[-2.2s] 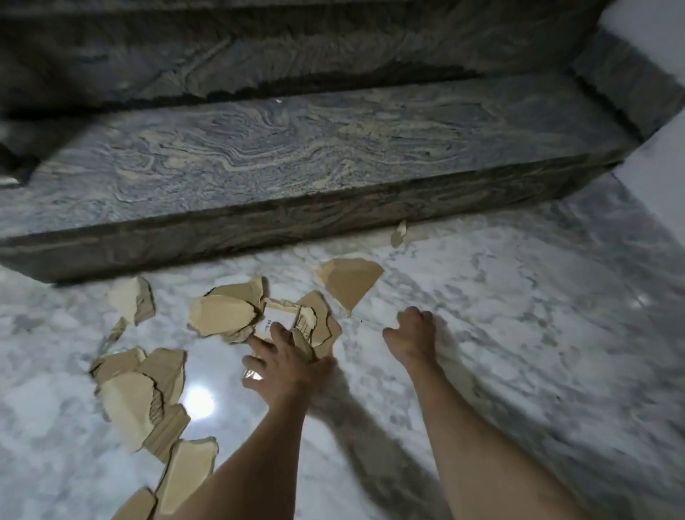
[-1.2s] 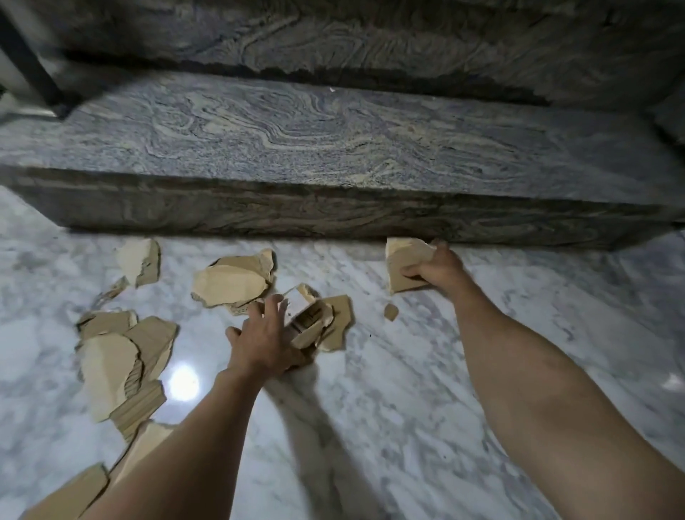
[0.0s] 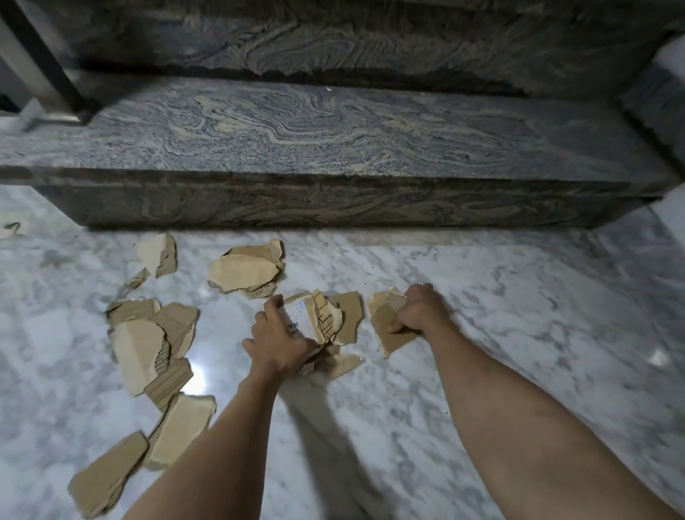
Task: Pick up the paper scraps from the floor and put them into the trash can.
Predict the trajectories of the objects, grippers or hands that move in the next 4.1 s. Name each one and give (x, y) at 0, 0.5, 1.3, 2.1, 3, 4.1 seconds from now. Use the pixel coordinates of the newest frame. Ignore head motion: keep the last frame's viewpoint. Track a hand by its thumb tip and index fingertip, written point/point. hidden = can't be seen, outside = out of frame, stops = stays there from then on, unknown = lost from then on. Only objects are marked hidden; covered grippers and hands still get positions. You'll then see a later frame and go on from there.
cardboard scraps with white label: (310, 319) (300, 323) (302, 331) (303, 335) (226, 283) (179, 319)
plain brown cardboard scraps: (391, 319) (406, 295) (379, 330) (328, 322) (316, 255) (237, 287)
left hand: (318, 338)/(281, 298) (307, 339)/(266, 306) (311, 345)/(278, 323) (319, 340)/(292, 289) (236, 293)/(216, 291) (190, 323)/(158, 319)
right hand: (387, 330)/(408, 302) (396, 303)/(407, 291) (382, 336)/(392, 323) (336, 332)/(344, 291) (311, 269)/(316, 259) (241, 300)/(248, 261)

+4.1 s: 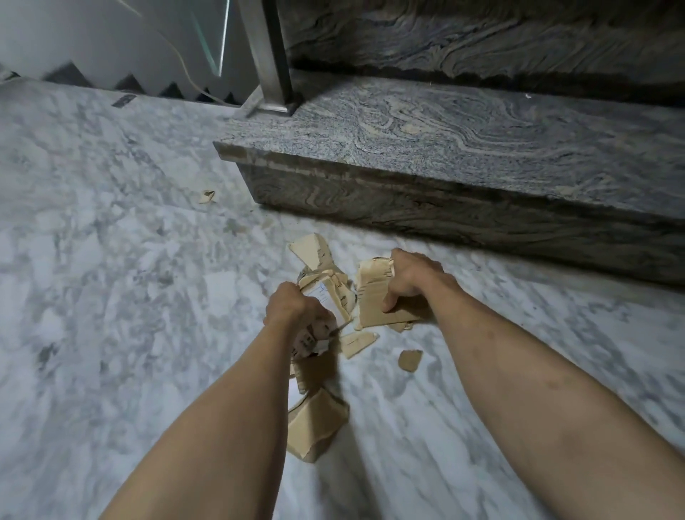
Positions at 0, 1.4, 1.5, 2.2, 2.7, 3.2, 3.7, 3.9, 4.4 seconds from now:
cardboard scraps with white label: (324, 309) (324, 339) (325, 335) (295, 369) (310, 442) (351, 444) (359, 435) (361, 435) (325, 404)
plain brown cardboard scraps: (383, 293) (328, 272) (331, 274) (407, 261) (418, 342) (408, 346) (408, 354) (406, 354) (454, 387)
left hand: (335, 316)/(306, 303) (313, 343)/(325, 326) (310, 339)/(329, 321) (292, 387)/(289, 369) (305, 450)/(281, 420) (349, 436)/(327, 417) (350, 439)/(318, 418) (357, 438)/(327, 407) (328, 408)/(318, 393)
right hand: (384, 307)/(395, 268) (319, 290)/(324, 282) (325, 289)/(325, 285) (397, 277)/(393, 262) (421, 379)/(427, 340) (414, 381)/(430, 311) (414, 387)/(420, 340) (411, 387)/(414, 348) (453, 408)/(452, 377)

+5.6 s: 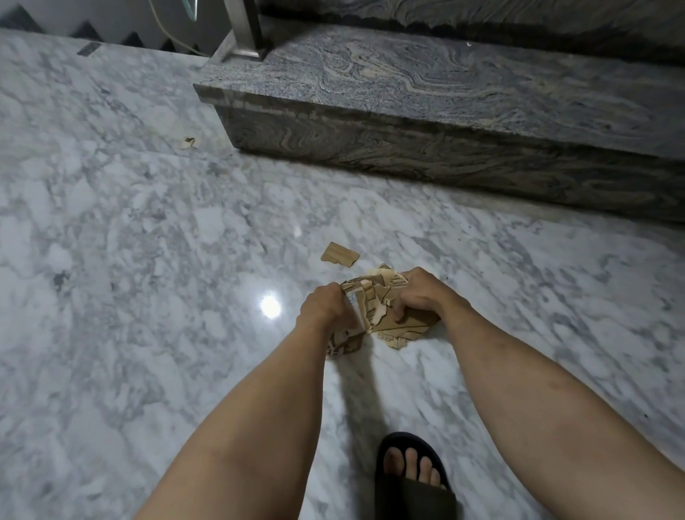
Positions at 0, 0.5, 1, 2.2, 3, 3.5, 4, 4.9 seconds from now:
cardboard scraps with white label: (351, 316) (353, 310) (294, 300) (298, 299) (288, 296) (297, 299) (299, 304) (325, 298)
plain brown cardboard scraps: (399, 309) (410, 266) (360, 251) (343, 264) (362, 277) (354, 275) (361, 279) (370, 279)
left hand: (355, 321)/(343, 304) (343, 311)/(337, 305) (300, 291)/(284, 290) (309, 293)/(303, 288) (300, 291)/(295, 284) (309, 295)/(304, 289) (309, 299)/(305, 293) (334, 291)/(338, 284)
right hand: (396, 322)/(396, 303) (408, 279)/(411, 262) (358, 262)/(364, 249) (341, 275)/(342, 260) (362, 292)/(367, 273) (358, 285)/(358, 265) (358, 289)/(364, 274) (359, 297)/(352, 287)

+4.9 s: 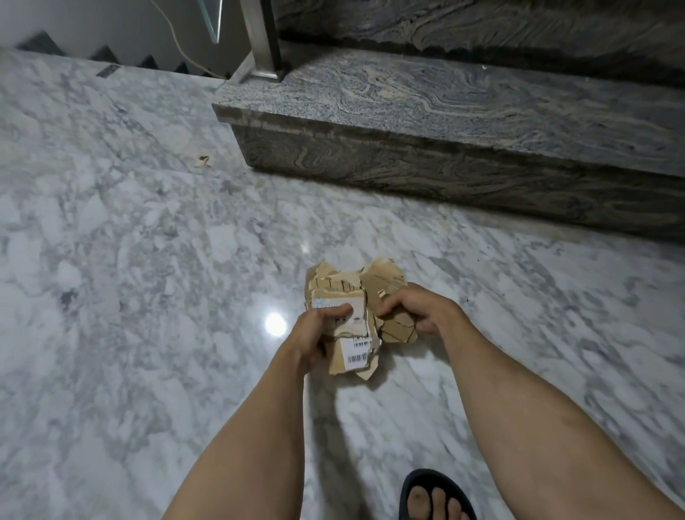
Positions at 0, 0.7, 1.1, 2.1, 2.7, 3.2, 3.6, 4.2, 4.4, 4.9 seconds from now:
cardboard scraps with white label: (342, 321) (320, 271) (239, 222) hidden hidden hidden hidden hidden hidden hidden
plain brown cardboard scraps: (389, 301) (379, 255) (358, 177) hidden hidden hidden hidden hidden hidden hidden
left hand: (353, 314)/(355, 306) (328, 262)/(331, 253) (239, 215)/(250, 202) unknown
right hand: (378, 319)/(370, 309) (374, 269)/(371, 260) (351, 186)/(343, 176) unknown

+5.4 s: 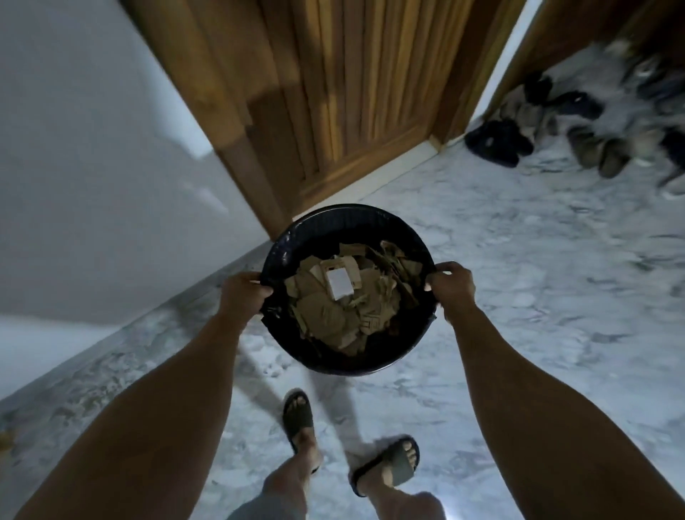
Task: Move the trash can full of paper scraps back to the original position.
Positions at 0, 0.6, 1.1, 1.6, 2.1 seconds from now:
pink trash can with black liner: (349, 289) outside outside outside outside
left hand: (271, 292)/(271, 287) outside outside outside outside
right hand: (431, 286)/(428, 272) outside outside outside outside

